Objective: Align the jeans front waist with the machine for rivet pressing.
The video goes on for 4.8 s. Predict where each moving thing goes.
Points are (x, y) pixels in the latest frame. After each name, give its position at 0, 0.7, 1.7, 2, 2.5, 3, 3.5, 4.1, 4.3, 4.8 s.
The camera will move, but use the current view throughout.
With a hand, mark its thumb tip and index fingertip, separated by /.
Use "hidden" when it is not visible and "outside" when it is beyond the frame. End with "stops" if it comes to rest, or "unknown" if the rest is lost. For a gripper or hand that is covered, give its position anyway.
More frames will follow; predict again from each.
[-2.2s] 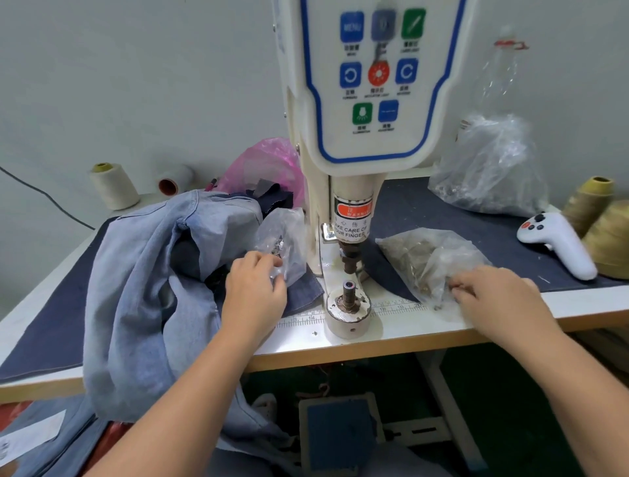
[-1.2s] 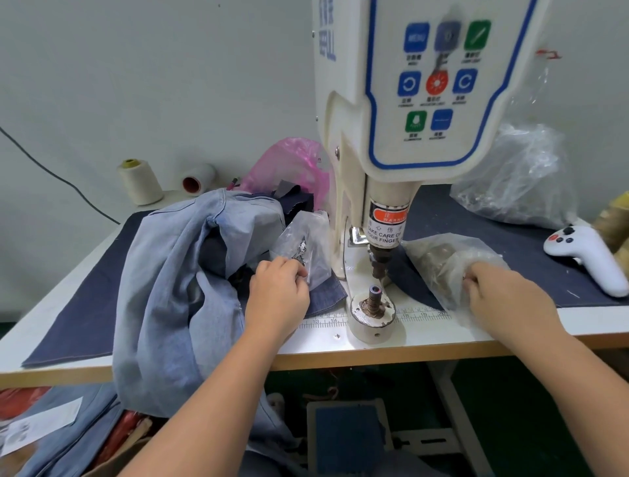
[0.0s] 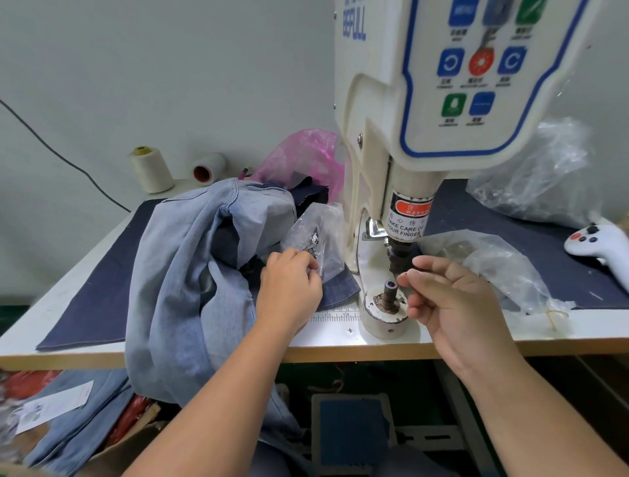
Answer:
light blue jeans: (197, 281) (197, 281) (197, 281) (197, 281) (226, 297) (207, 276) (312, 267) (460, 369) (466, 372) (402, 382)
left hand: (309, 266)/(313, 266) (310, 267)/(312, 267) (310, 266)/(314, 268) (308, 265)/(313, 258) (244, 216)/(202, 192) (180, 195)/(156, 187) (273, 231)/(239, 199) (376, 323)/(348, 308) (403, 364)/(406, 285) (402, 315)/(399, 278)
right hand: (406, 275)/(409, 263) (391, 275)/(405, 258) (406, 289)/(413, 267) (409, 285)/(416, 270) (412, 322)/(413, 309) (414, 339)/(416, 332) (402, 246)/(340, 232) (534, 433)/(481, 313) unknown

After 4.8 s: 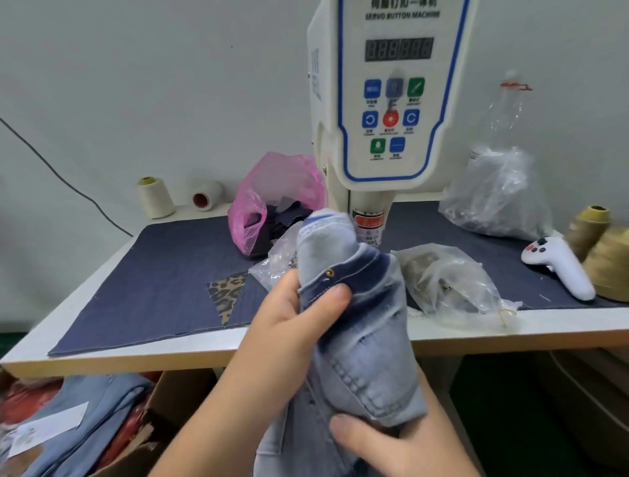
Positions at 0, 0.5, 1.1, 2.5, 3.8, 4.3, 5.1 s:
light blue jeans: (354, 354) (351, 374) (350, 370) (324, 386) (334, 385) (349, 358) (348, 347)
left hand: (350, 299)/(354, 275) (372, 346)/(343, 329) (348, 293)/(367, 308) (285, 297)/(268, 315) (346, 331)/(355, 317) (337, 309)/(350, 306) (329, 292)/(337, 287)
right hand: (322, 445)/(350, 329) (379, 312)/(360, 282) (367, 350)/(362, 335) (380, 413)/(352, 286) (370, 379)/(341, 363) (370, 301)/(363, 289) (369, 284)/(363, 267)

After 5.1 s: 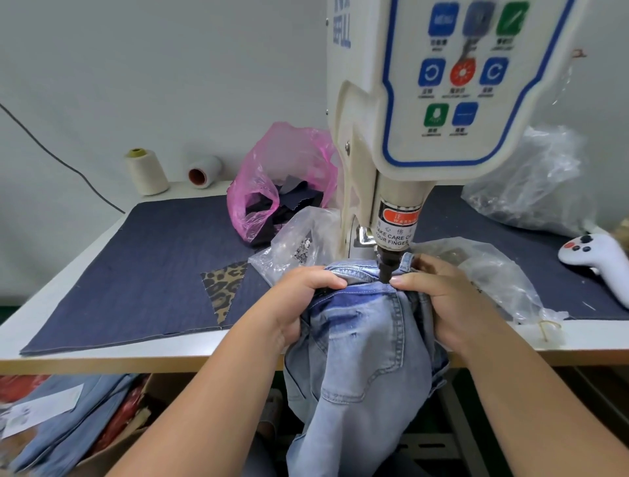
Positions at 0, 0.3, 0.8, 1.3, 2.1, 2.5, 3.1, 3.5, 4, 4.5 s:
right hand: (390, 287)/(383, 264) (398, 291)/(382, 272) (387, 299)/(378, 276) (390, 294)/(383, 275) (389, 293)/(383, 277) (389, 293)/(384, 278) (391, 294)/(384, 278) (395, 289)/(385, 275) (396, 288)/(387, 268) (396, 289)/(388, 269)

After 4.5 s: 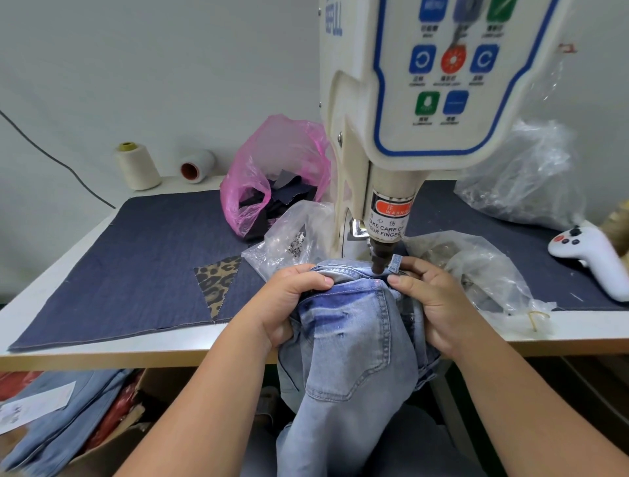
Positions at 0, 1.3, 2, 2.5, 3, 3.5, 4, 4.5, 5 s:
light blue jeans: (352, 359) (352, 359) (352, 359) (352, 361) (361, 407) outside (398, 392) outside (351, 418)
small brass rivet cap: hidden hidden (376, 282) (376, 284) (421, 368) hidden hidden hidden hidden
left hand: (332, 288)/(341, 282) (330, 288)/(340, 280) (331, 288)/(339, 278) (332, 289)/(339, 279) (354, 352)/(372, 339) (382, 394)/(383, 335) (347, 455)/(355, 350) (432, 337)/(393, 350) (291, 328)/(291, 323)
right hand: (389, 282)/(381, 262) (392, 284)/(381, 261) (392, 283)/(382, 261) (391, 286)/(384, 261) (426, 351)/(428, 301) outside/(396, 448) (555, 334)/(505, 286) outside/(288, 391) (443, 342)/(393, 285)

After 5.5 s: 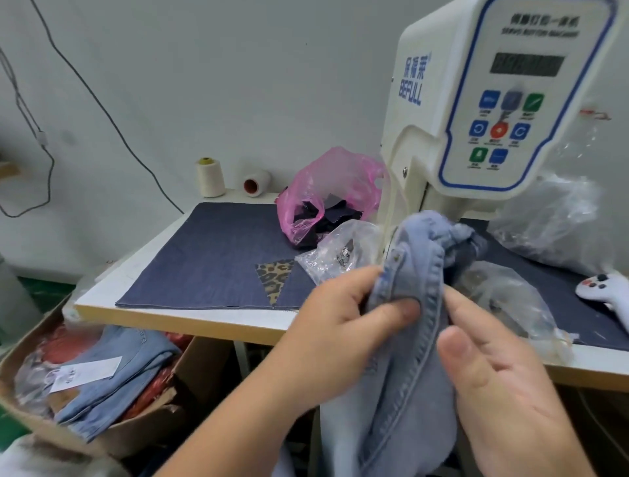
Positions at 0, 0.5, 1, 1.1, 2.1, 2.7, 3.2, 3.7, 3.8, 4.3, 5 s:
light blue jeans: (403, 359) (353, 316) (407, 389) (400, 379) (341, 338) (425, 359) (457, 386) (451, 408) (451, 398) (449, 403) (273, 272)
left hand: (417, 301)/(423, 295) (327, 253)/(344, 247) (424, 335)/(425, 314) (400, 308)/(396, 308) (329, 230)/(337, 215) (370, 262)/(363, 242) (382, 357)/(424, 344) (462, 373)/(423, 369) (450, 391)/(411, 372) (421, 386)/(410, 351) unknown
right hand: (443, 340)/(400, 269) (381, 365)/(385, 330) (409, 321)/(408, 293) (414, 311)/(404, 282) (378, 323)/(386, 322) (496, 301)/(471, 277) (536, 314)/(457, 290) (483, 317)/(442, 306) (501, 301)/(458, 283) (497, 332)/(418, 317) (278, 390)/(309, 283)

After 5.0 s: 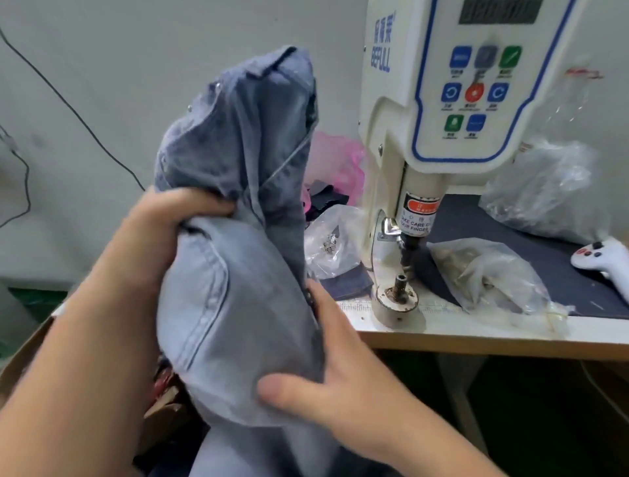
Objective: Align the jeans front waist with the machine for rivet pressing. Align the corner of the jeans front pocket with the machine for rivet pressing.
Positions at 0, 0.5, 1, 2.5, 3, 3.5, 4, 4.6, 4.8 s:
light blue jeans: (241, 270) (264, 315) (256, 264) stops
small silver rivet tack: hidden hidden hidden hidden hidden hidden (392, 262) (400, 273) (401, 273)
right hand: (249, 397)/(280, 278) (263, 281)/(260, 252) (337, 344)/(326, 337) (490, 288)/(486, 306) stops

